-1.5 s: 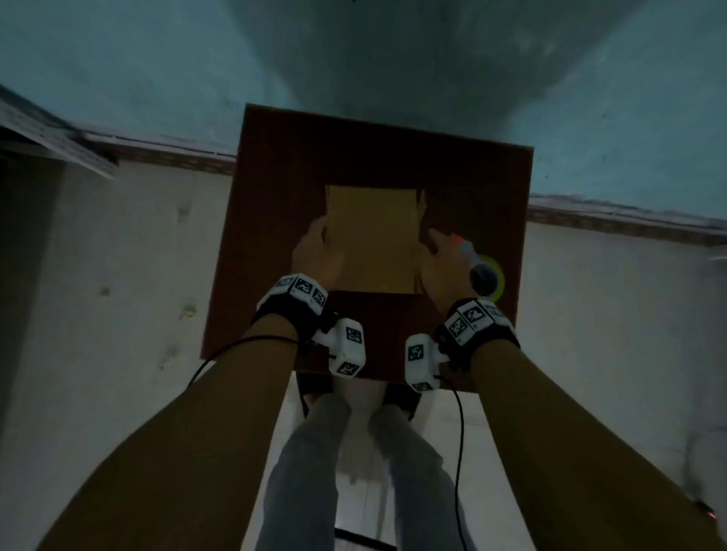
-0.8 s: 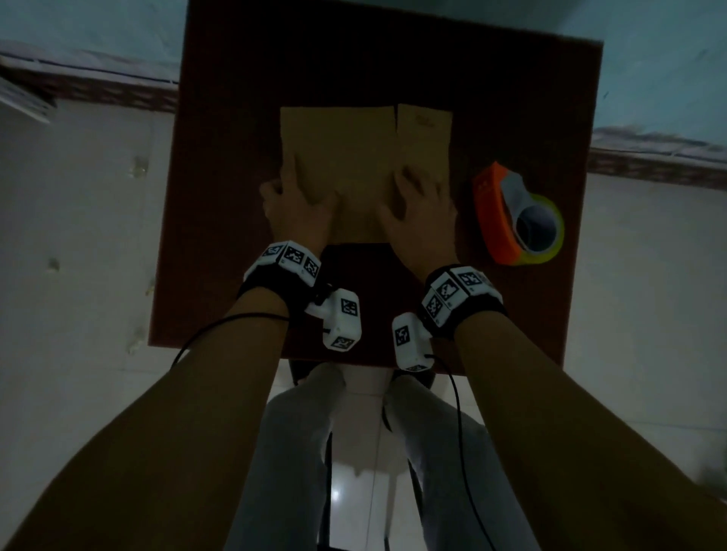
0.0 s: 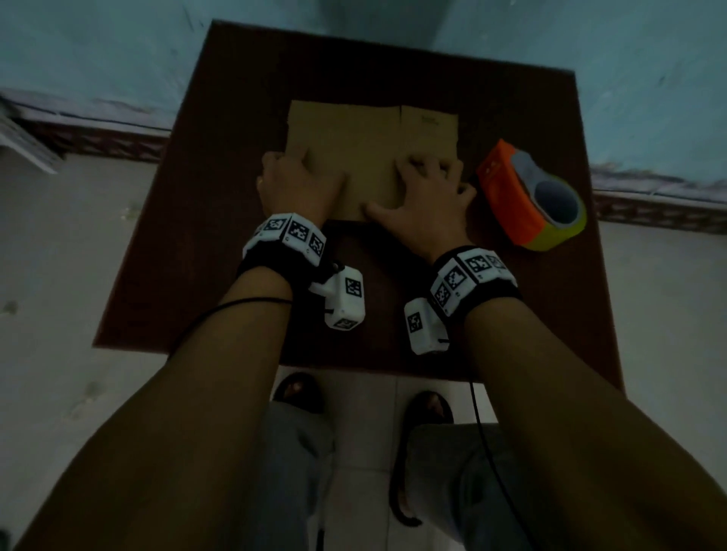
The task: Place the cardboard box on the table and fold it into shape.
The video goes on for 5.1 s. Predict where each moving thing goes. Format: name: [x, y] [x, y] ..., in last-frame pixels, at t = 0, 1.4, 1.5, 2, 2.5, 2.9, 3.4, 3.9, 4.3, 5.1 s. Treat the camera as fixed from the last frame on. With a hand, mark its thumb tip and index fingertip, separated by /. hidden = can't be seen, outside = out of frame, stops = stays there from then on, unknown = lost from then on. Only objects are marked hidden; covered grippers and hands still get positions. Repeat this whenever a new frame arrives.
brown cardboard box: [371, 160] [391, 79] [386, 90] [388, 137] [370, 152] [356, 155] [356, 165] [360, 166] [368, 180] [364, 140]
left hand: [341, 165]/[300, 144] [297, 70]/[285, 45] [307, 71]/[286, 28] [298, 21]/outside [251, 59]/[286, 46] [243, 82]/[276, 63] [252, 97]/[307, 76] [292, 94]/[335, 90] [314, 111]/[334, 78] [373, 74]/[370, 29]
right hand: [366, 202]/[399, 162] [458, 97]/[480, 70] [462, 85]/[480, 57] [457, 71]/[504, 23] [436, 86]/[485, 13] [425, 84]/[473, 1] [418, 95]/[457, 22] [421, 94]/[457, 14] [414, 103]/[445, 12] [379, 115]/outside

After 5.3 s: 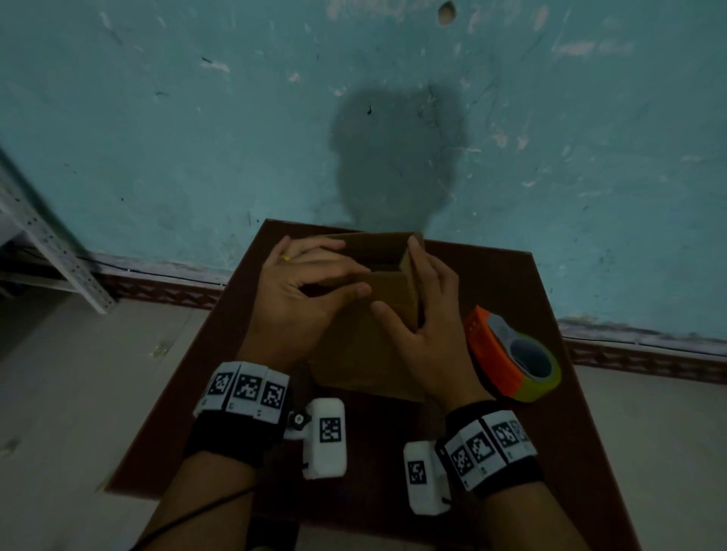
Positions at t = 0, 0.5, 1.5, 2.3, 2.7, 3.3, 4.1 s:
brown cardboard box: [363, 318] [361, 320] [369, 334] [373, 313] [389, 320] [385, 311] [394, 302]
left hand: [368, 284]/[365, 268] [321, 252]/[295, 228] [314, 264]/[330, 250] [308, 259]/[318, 285] [337, 284]/[336, 277] [386, 333]/[361, 321] [392, 313]/[347, 255]
right hand: [377, 305]/[413, 241] [383, 302]/[395, 281] [409, 280]/[426, 237] [432, 271]/[435, 261] [467, 261]/[431, 292] [441, 296]/[429, 307] [448, 288]/[441, 301]

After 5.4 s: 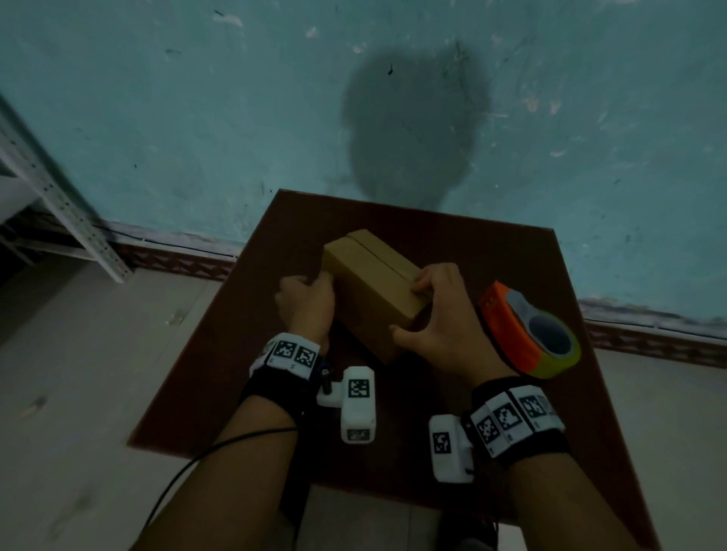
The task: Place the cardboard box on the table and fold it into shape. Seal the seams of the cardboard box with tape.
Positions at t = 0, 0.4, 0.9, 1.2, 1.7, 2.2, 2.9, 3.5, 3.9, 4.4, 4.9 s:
brown cardboard box: [374, 290] [374, 298] [391, 306] [392, 309] [391, 308] [390, 308] [384, 317] stops
orange tape dispenser with tape roll: [529, 332] [529, 332] [529, 332] [519, 314] [514, 302] [427, 230] [357, 249] [352, 250] [351, 250] [344, 252] [331, 251]
left hand: [330, 267]/[311, 273] [347, 267]/[341, 236] [358, 272]/[344, 268] [364, 279]/[344, 271] [362, 274]/[349, 271] [354, 271]/[345, 274] [294, 236]/[335, 252] [311, 251]/[329, 248] [318, 247]/[334, 252] [309, 251]/[319, 249] [298, 255]/[295, 256]
right hand: [394, 332]/[414, 288] [400, 343]/[409, 301] [452, 270]/[457, 258] [496, 318]/[540, 309] [500, 310]/[516, 321] [435, 223]/[445, 253] [357, 231]/[384, 249] [354, 230]/[375, 249] [353, 229]/[376, 245] [347, 234]/[372, 251] [336, 232]/[363, 251]

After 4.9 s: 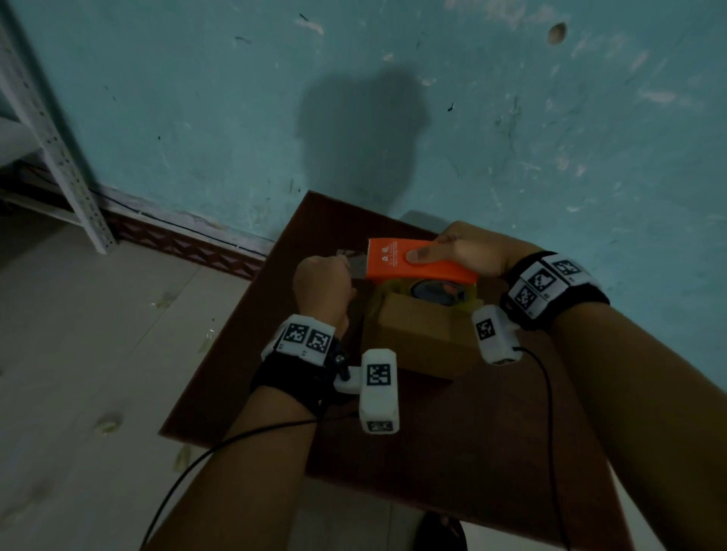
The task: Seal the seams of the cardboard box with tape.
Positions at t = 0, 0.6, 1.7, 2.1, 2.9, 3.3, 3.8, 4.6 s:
orange tape dispenser with tape roll: [423, 272] [427, 272] [439, 280] [440, 284] [437, 288] stops
left hand: [350, 263]/[342, 262] [364, 285]/[356, 279] [404, 304]/[356, 280] [398, 306]/[366, 287] [372, 296]/[374, 307] [366, 297]/[367, 305] [369, 315]/[357, 309] [421, 315]/[396, 275]
right hand: [406, 251]/[423, 271] [408, 252]/[426, 269] [417, 255]/[435, 275] [412, 262]/[436, 274] [407, 265]/[431, 275] stops

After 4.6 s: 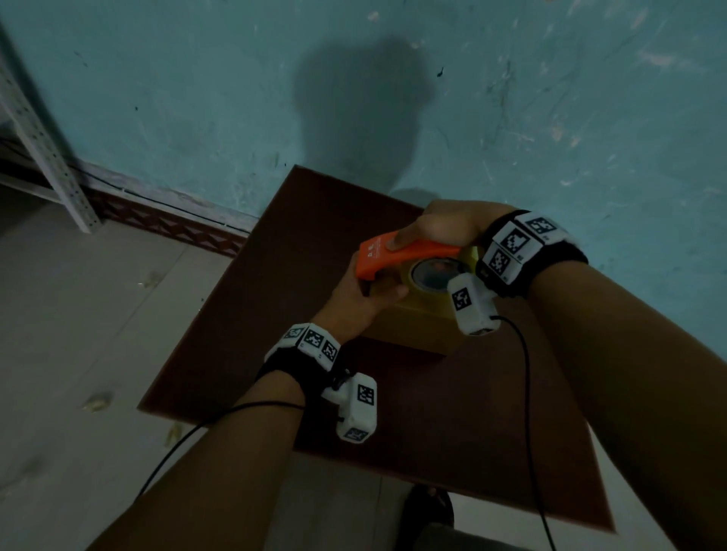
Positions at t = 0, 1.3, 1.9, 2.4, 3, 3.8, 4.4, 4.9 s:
brown cardboard box: [411, 316] [432, 319] [436, 313] [435, 311] [406, 300] [406, 298] [380, 269] [373, 257]
orange tape dispenser with tape roll: [416, 262] [451, 271] [492, 275] [520, 280] [577, 294] [532, 310] [464, 325] [451, 333]
left hand: [405, 289]/[381, 249] [422, 296]/[392, 257] [415, 297]/[389, 244] [411, 299]/[390, 248] [378, 287]/[359, 241] [378, 285]/[361, 236] [394, 266]/[366, 231] [414, 277]/[383, 231]
right hand: [388, 240]/[416, 248] [405, 244]/[440, 257] [452, 250]/[485, 268] [483, 256]/[511, 273] [545, 276]/[564, 290] [497, 290]/[526, 305] [446, 297]/[457, 328] [432, 303]/[433, 332]

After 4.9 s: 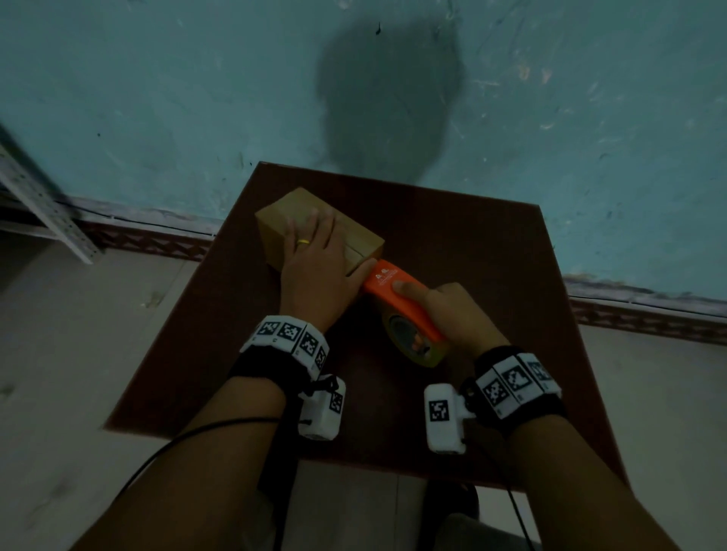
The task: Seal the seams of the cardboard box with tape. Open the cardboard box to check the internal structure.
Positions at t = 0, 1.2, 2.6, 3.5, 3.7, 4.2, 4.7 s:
brown cardboard box: [319, 242] [320, 240] [373, 238] [385, 254] [387, 242] stops
orange tape dispenser with tape roll: [407, 311] [493, 272] [531, 297] stops
left hand: [373, 256]/[337, 212] [380, 285]/[335, 219] [307, 198]/[311, 210] [365, 264]/[328, 253] [345, 233]/[336, 251] [325, 211]/[336, 244] [328, 202]/[322, 208]
right hand: [395, 281]/[405, 312] [472, 274]/[492, 276] [398, 267]/[430, 226] [411, 266]/[444, 247] [421, 253]/[441, 245] [469, 232]/[450, 252] [473, 225]/[465, 225]

